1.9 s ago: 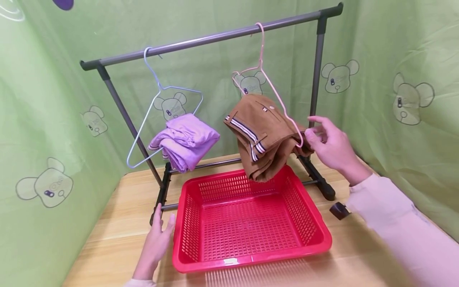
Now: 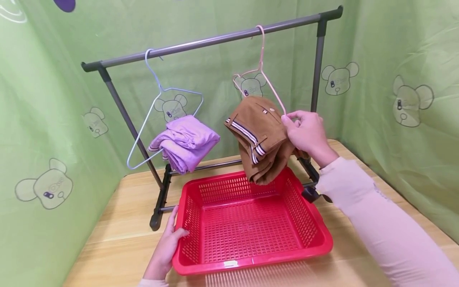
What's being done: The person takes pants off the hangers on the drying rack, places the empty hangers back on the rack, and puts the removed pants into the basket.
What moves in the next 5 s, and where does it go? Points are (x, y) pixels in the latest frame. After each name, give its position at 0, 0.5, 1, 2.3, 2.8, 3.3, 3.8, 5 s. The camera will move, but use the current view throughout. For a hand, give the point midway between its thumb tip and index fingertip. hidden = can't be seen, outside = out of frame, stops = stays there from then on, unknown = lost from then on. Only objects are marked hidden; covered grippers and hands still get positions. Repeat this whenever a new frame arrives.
pink hanger: (265, 92) (265, 92) (265, 92) (267, 86) (271, 80) (270, 83) (270, 81) (268, 87)
right hand: (293, 117) (293, 115) (294, 115) (297, 110) (300, 109) (302, 112) (308, 115) (306, 120)

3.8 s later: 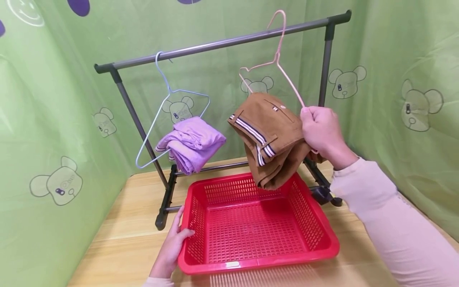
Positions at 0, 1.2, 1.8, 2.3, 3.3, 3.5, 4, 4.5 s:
pink hanger: (278, 84) (275, 89) (277, 91) (279, 93) (281, 98) (281, 98) (279, 98) (277, 98)
brown pants with striped waistband: (271, 140) (274, 147) (276, 149) (279, 152) (281, 155) stops
right hand: (315, 118) (313, 122) (316, 124) (319, 128) (321, 133) stops

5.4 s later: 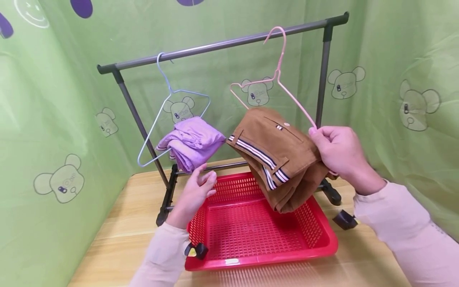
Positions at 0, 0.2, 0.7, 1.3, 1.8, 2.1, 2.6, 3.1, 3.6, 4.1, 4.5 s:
pink hanger: (277, 100) (277, 100) (276, 99) (270, 101) (270, 101) (270, 103) (267, 104) (269, 107) stops
brown pants with striped waistband: (278, 158) (279, 159) (277, 159) (273, 163) (273, 164) (274, 164) (272, 165) (274, 167) (274, 168) stops
left hand: (223, 169) (229, 168) (245, 165) (247, 161) (252, 162) (260, 165) (262, 164) (266, 161) (268, 161) stops
right hand: (319, 136) (319, 137) (319, 137) (317, 139) (316, 140) (317, 141) (314, 142) (315, 145) stops

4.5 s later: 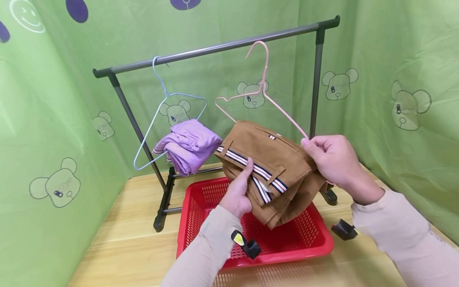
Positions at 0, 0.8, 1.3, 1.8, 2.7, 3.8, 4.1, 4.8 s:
pink hanger: (263, 112) (263, 114) (260, 110) (262, 115) (264, 118) (266, 118) stops

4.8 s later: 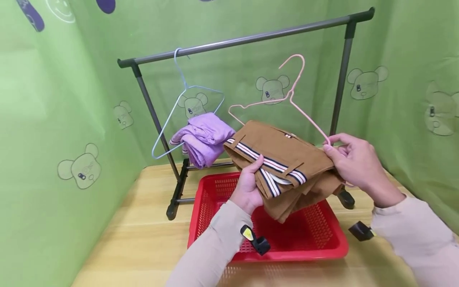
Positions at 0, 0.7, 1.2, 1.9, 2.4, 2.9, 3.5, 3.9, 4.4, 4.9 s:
brown pants with striped waistband: (284, 167) (278, 165) (275, 165) (273, 164) (272, 164) (270, 163) (271, 162) (269, 163) stops
left hand: (279, 156) (273, 156) (270, 156) (268, 156) (268, 157) (267, 156) (268, 155) (265, 155) stops

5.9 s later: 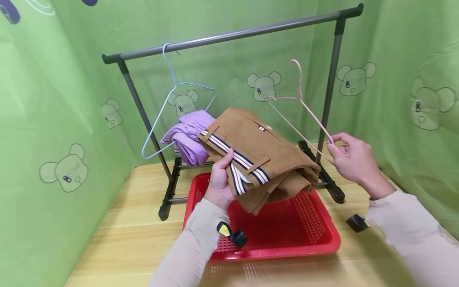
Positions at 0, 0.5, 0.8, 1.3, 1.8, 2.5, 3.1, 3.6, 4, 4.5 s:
pink hanger: (301, 114) (303, 111) (303, 108) (306, 102) (308, 96) (305, 92) (304, 88) (304, 86) (305, 89) (304, 91)
brown pants with striped waistband: (258, 159) (258, 161) (256, 163) (260, 168) (263, 174) (266, 182) (269, 190) (270, 192) (269, 194) (265, 199)
left hand: (249, 148) (245, 149) (245, 150) (249, 154) (253, 158) (259, 166) (262, 171) (262, 173) (261, 176) (258, 182)
right hand: (337, 144) (338, 141) (338, 137) (339, 131) (341, 125) (339, 121) (338, 117) (339, 114) (340, 117) (339, 118)

